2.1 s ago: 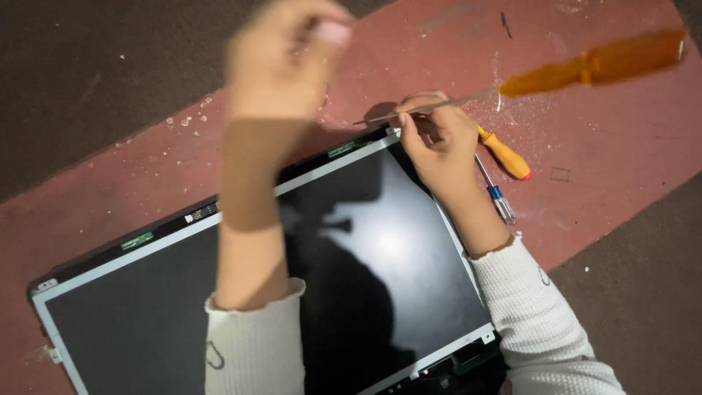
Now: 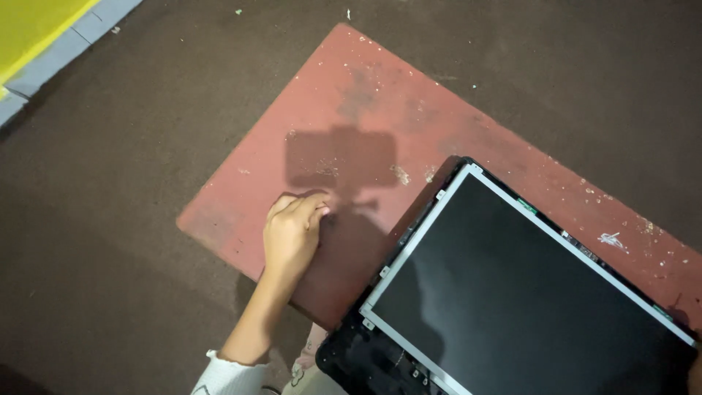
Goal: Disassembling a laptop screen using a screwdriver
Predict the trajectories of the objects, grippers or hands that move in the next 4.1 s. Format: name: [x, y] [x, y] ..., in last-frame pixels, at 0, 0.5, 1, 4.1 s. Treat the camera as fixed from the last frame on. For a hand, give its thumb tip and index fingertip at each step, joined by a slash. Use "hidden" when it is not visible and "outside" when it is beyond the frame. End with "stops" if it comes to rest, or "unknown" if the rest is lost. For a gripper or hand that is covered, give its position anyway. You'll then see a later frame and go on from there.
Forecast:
left hand: [327, 209]/[327, 200] [321, 209]/[329, 202] [301, 203]/[312, 190] outside

